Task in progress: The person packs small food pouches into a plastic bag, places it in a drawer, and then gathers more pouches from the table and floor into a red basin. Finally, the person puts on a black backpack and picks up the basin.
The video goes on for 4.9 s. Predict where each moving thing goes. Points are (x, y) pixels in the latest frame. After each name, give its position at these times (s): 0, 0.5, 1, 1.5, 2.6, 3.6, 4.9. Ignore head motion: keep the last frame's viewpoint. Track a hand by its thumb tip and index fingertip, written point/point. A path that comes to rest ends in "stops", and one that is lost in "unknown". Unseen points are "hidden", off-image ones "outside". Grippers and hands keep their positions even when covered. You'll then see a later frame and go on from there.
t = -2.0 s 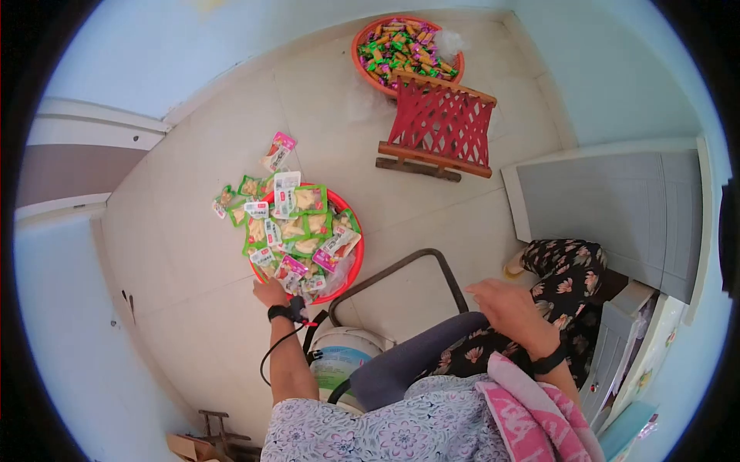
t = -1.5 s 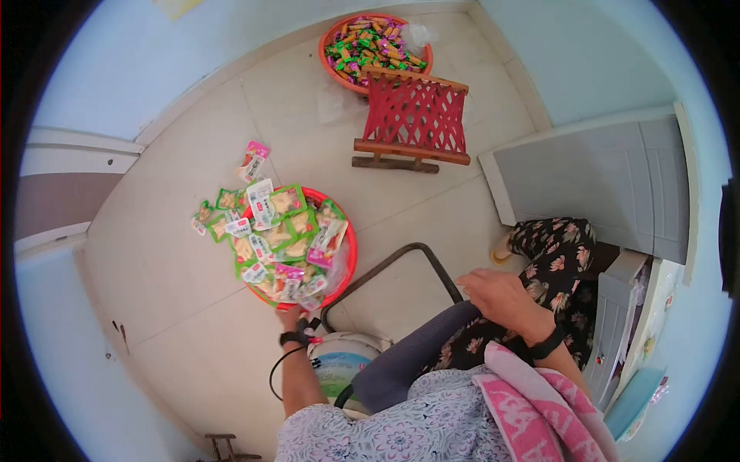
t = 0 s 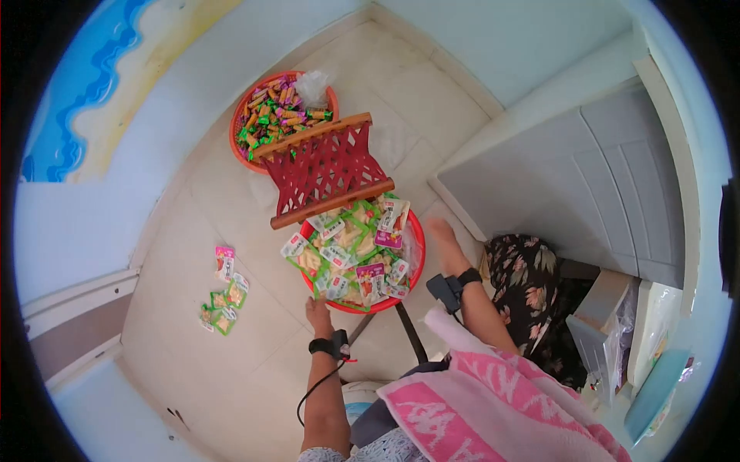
red plastic basin: (361, 254) (358, 255) (354, 266) (337, 296) (385, 396) (688, 293) (679, 278)
bunch of clear plastic bags: (409, 252) (407, 249) (401, 248) (377, 270) (503, 448) (689, 361) hidden
left hand: (320, 294)/(314, 293) (316, 266)/(301, 255) (321, 290)/(308, 284) (302, 337)/(299, 332) (245, 446)/(224, 424) unknown
right hand: (426, 223)/(422, 226) (416, 235)/(415, 240) (397, 228)/(410, 227) (380, 258)/(394, 247) (527, 455)/(557, 418) (691, 376)/(700, 358) (560, 403)/(562, 392)

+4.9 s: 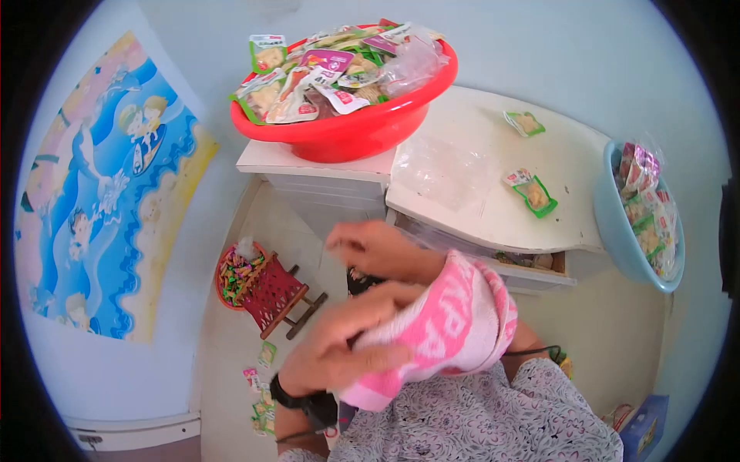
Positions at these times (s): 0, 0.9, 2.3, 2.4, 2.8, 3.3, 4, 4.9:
right hand: (340, 257)/(334, 247) (338, 338)/(335, 336) (343, 355)/(340, 354) (346, 348)/(343, 346) (437, 324)/(431, 317) (536, 370)/(535, 364) (522, 414)/(519, 412) (529, 460)/(529, 457)

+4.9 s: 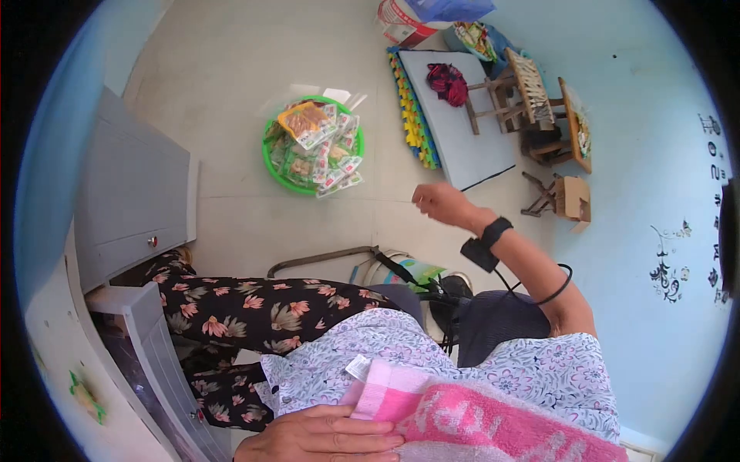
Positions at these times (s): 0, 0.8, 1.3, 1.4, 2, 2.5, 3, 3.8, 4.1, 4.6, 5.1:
clear zip bag: (141, 455) (141, 455) (141, 455) (141, 455) (141, 455) (141, 455) (147, 459) (141, 448) (134, 434) (126, 425) (132, 443)
left hand: outside/(384, 457) outside outside/(343, 454) outside/(349, 446) (291, 445)/(269, 406) outside outside outside outside outside (128, 422)/(130, 424)
right hand: (418, 207)/(413, 203) (396, 253)/(392, 251) (387, 240)/(385, 236) (374, 236)/(371, 234) (235, 341)/(221, 351) (161, 398)/(153, 408) (172, 405)/(168, 403) (136, 414)/(102, 409) (127, 409)/(98, 406) (121, 404)/(98, 398) (120, 413)/(96, 411)

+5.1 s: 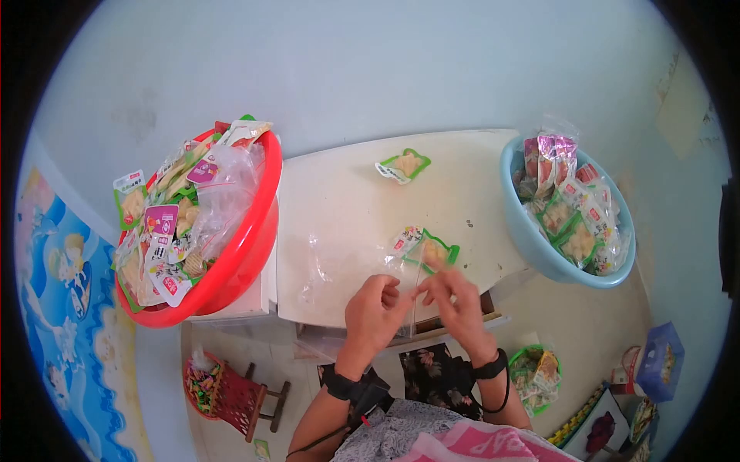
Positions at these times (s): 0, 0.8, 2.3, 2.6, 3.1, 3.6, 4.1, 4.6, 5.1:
clear zip bag: (356, 271) (355, 279) (354, 280) (357, 278) (353, 284) (347, 287) (352, 286) (363, 295) (356, 293)
green and white food pouch: (425, 249) (442, 273) (447, 269) (466, 268) (437, 277) (411, 285) (408, 286) (360, 307) (345, 308)
left hand: (414, 293)/(396, 288) (405, 297)/(401, 297) (374, 295)/(381, 302) (378, 292)/(384, 299) (391, 296)/(393, 299) (398, 300)/(390, 292) (401, 288)/(396, 278) (424, 291)/(424, 284) (412, 260)/(411, 250)
right hand: (430, 291)/(427, 260) (453, 275)/(468, 276) (444, 285)/(459, 236) (462, 271)/(476, 252) (432, 290)/(443, 281) (417, 311)/(414, 296) (418, 296)/(419, 291) (405, 305)/(401, 301) (408, 308)/(404, 296)

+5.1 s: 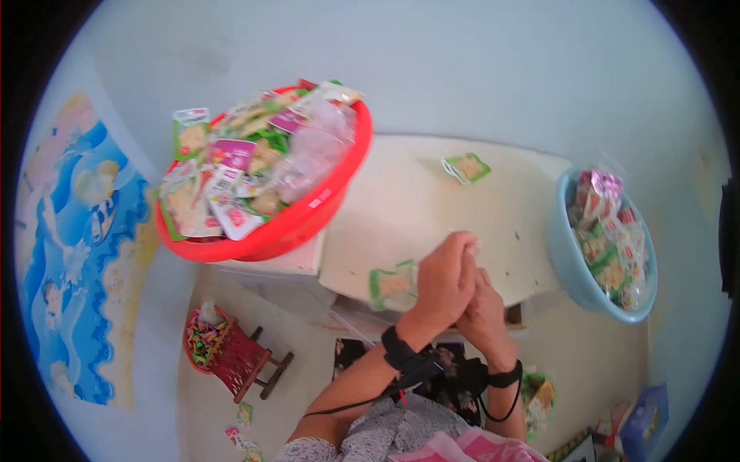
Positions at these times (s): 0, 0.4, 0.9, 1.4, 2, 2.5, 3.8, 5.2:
red plastic basin: (266, 177) (266, 177) (262, 175) (266, 166) (330, 140) (351, 142) (261, 122) (264, 150)
clear zip bag: (405, 275) (419, 257) (418, 265) (418, 268) (414, 267) (409, 268) (408, 277) (415, 276)
green and white food pouch: (395, 285) (388, 270) (408, 278) stops
bunch of clear plastic bags: (314, 150) (314, 150) (314, 150) (314, 150) (314, 150) (314, 150) (314, 150) (345, 105)
left hand: (473, 252)/(474, 243) (428, 287)/(432, 253) (164, 208)/(165, 201) (155, 175)/(159, 164) (265, 48)/(259, 43) (345, 39)/(336, 32) (186, 72)/(182, 66) (323, 128)/(316, 109)
right hand: (452, 299)/(451, 287) (479, 277)/(476, 261) (482, 274)/(482, 268) (481, 274)/(478, 267) stops

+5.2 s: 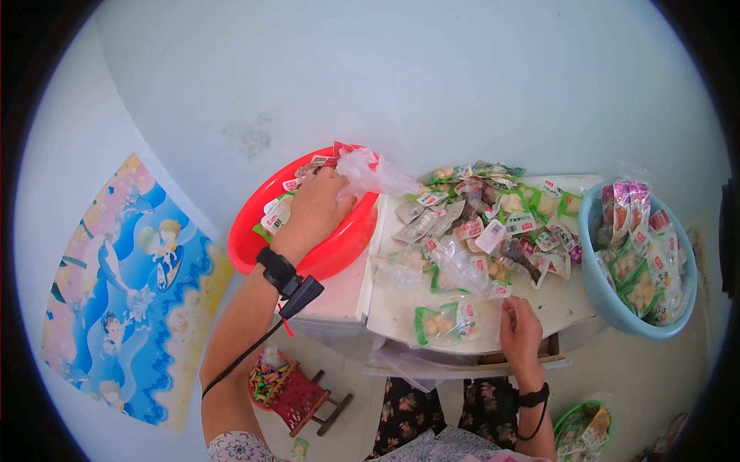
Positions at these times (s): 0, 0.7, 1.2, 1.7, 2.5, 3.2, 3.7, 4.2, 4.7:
bunch of clear plastic bags: (368, 176) (343, 193) (236, 185) (330, 357) (460, 397) (431, 378) (427, 370) stops
grey-fronted wooden drawer: (465, 366) (465, 366) (465, 366) (468, 371) (479, 409) (477, 410) (468, 410) (475, 398) (470, 356)
left hand: (353, 199)/(345, 182) (339, 214)/(344, 198) (229, 188)/(230, 175) (325, 378)/(313, 347) (436, 397)/(458, 382) (420, 362)/(421, 344) (401, 423)/(401, 410) (412, 417)/(415, 412) (424, 368)/(426, 361)
right hand: (506, 313)/(507, 302) (506, 312)/(507, 303) (516, 311)/(520, 304) (491, 383)/(498, 365) (486, 426)/(493, 409) (486, 426)/(493, 410) (486, 442)/(488, 436) (491, 417)/(494, 414) (496, 362)/(496, 356)

